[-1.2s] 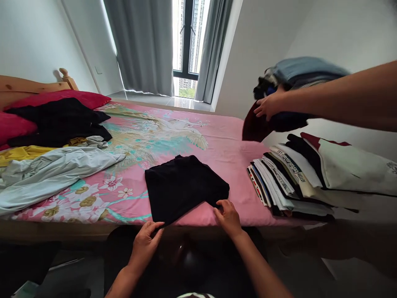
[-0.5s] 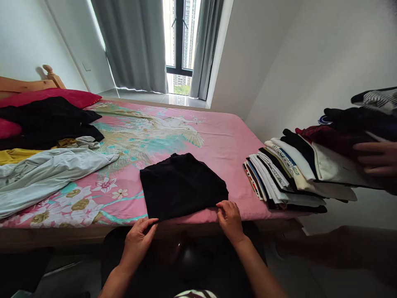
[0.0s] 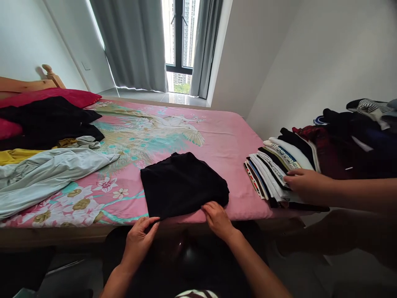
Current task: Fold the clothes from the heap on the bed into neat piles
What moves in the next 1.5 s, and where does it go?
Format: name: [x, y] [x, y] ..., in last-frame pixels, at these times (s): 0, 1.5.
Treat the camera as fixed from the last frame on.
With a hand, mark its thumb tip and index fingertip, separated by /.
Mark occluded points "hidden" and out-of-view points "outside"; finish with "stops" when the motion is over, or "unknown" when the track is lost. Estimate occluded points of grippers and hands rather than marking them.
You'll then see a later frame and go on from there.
black T-shirt: [181, 185] [228, 185]
left hand: [159, 223]/[160, 219] [171, 203]/[170, 197]

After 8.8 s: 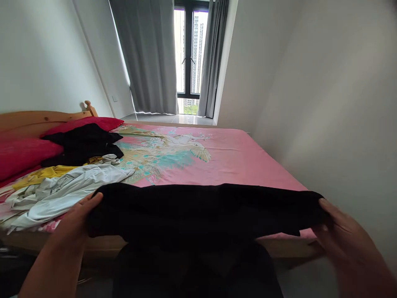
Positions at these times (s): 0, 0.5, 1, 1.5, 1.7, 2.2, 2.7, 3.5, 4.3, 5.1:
black T-shirt: [205, 214] [202, 203] [202, 206] [201, 205] [201, 208] [200, 217] [198, 231] [195, 205] [194, 204] [198, 208]
left hand: [111, 193]/[113, 190] [160, 196]/[160, 192] [168, 225]/[171, 219] [162, 223]/[158, 225] [162, 227]/[159, 222] [146, 224]/[149, 211] [135, 183]/[135, 169] [150, 229]/[151, 220] [224, 240]/[225, 243] [229, 244]/[231, 253]

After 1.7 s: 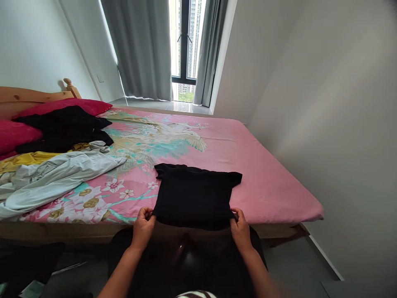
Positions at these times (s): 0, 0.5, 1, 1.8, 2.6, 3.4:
black T-shirt: [195, 195] [195, 205] [193, 219] [189, 193] [189, 192] [192, 196]
left hand: [155, 214]/[152, 210] [138, 212]/[141, 200] [124, 170]/[123, 156] [143, 217]/[144, 208] [217, 225]/[218, 227] [221, 229]/[222, 236]
right hand: [232, 218]/[231, 209] [253, 224]/[248, 201] [270, 181]/[263, 169] [225, 233]/[217, 223] [230, 204]/[230, 199] [232, 183]/[234, 186]

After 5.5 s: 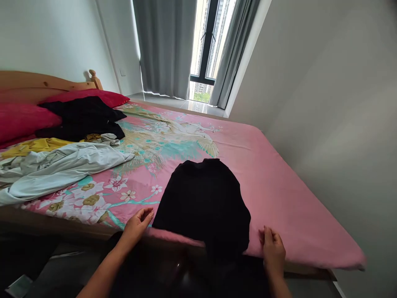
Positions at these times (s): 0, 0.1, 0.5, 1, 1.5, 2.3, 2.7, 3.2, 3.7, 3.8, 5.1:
black T-shirt: [205, 204] [205, 204] [207, 202] [209, 238] [221, 247] [204, 194] stops
left hand: [157, 213]/[155, 209] [160, 214]/[158, 209] [167, 214]/[162, 213] [154, 249]/[149, 248] [152, 172]/[158, 170] [167, 200]/[162, 203] [164, 204]/[159, 207] [164, 205]/[158, 207] [153, 215]/[159, 203] [152, 213]/[162, 204] [165, 191]/[161, 199]
right hand: [265, 233]/[263, 233] [262, 236]/[259, 237] [240, 239]/[238, 235] unknown

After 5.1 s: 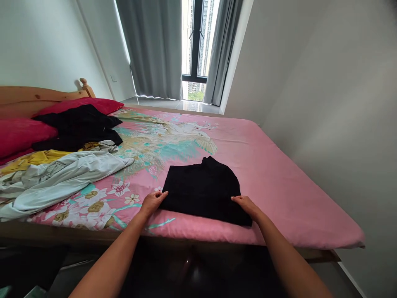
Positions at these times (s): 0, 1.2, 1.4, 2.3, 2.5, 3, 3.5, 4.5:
left hand: [167, 193]/[163, 200] [169, 192]/[164, 194] [165, 193]/[163, 192] [180, 206]/[176, 190] [179, 208]/[176, 191] [164, 205]/[173, 197] [164, 223]/[177, 215] [223, 194]/[217, 191]
right hand: [231, 197]/[235, 205] [237, 202]/[239, 209] [239, 201]/[240, 201] [223, 228]/[227, 210] [244, 231]/[239, 216] [244, 220]/[234, 209] [245, 232]/[234, 222] [237, 220]/[233, 217]

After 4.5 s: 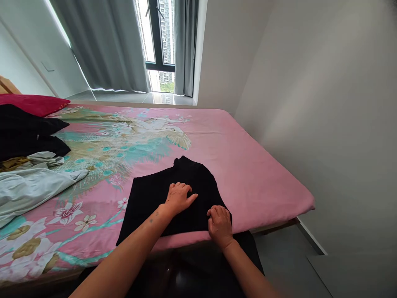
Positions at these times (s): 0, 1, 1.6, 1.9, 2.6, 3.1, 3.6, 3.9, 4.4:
black T-shirt: [174, 201] [174, 201] [174, 201] [174, 201] [174, 201] [174, 201] [163, 201] [161, 202] [156, 217]
left hand: [196, 195]/[190, 193] [190, 219]/[186, 199] [150, 192]/[146, 181] unknown
right hand: [213, 218]/[209, 216] [192, 208]/[193, 195] [188, 196]/[192, 184] [186, 195]/[191, 184] [187, 180]/[191, 172] [188, 174]/[192, 170] [188, 168]/[191, 165] [188, 168]/[190, 166] [200, 185]/[197, 181]

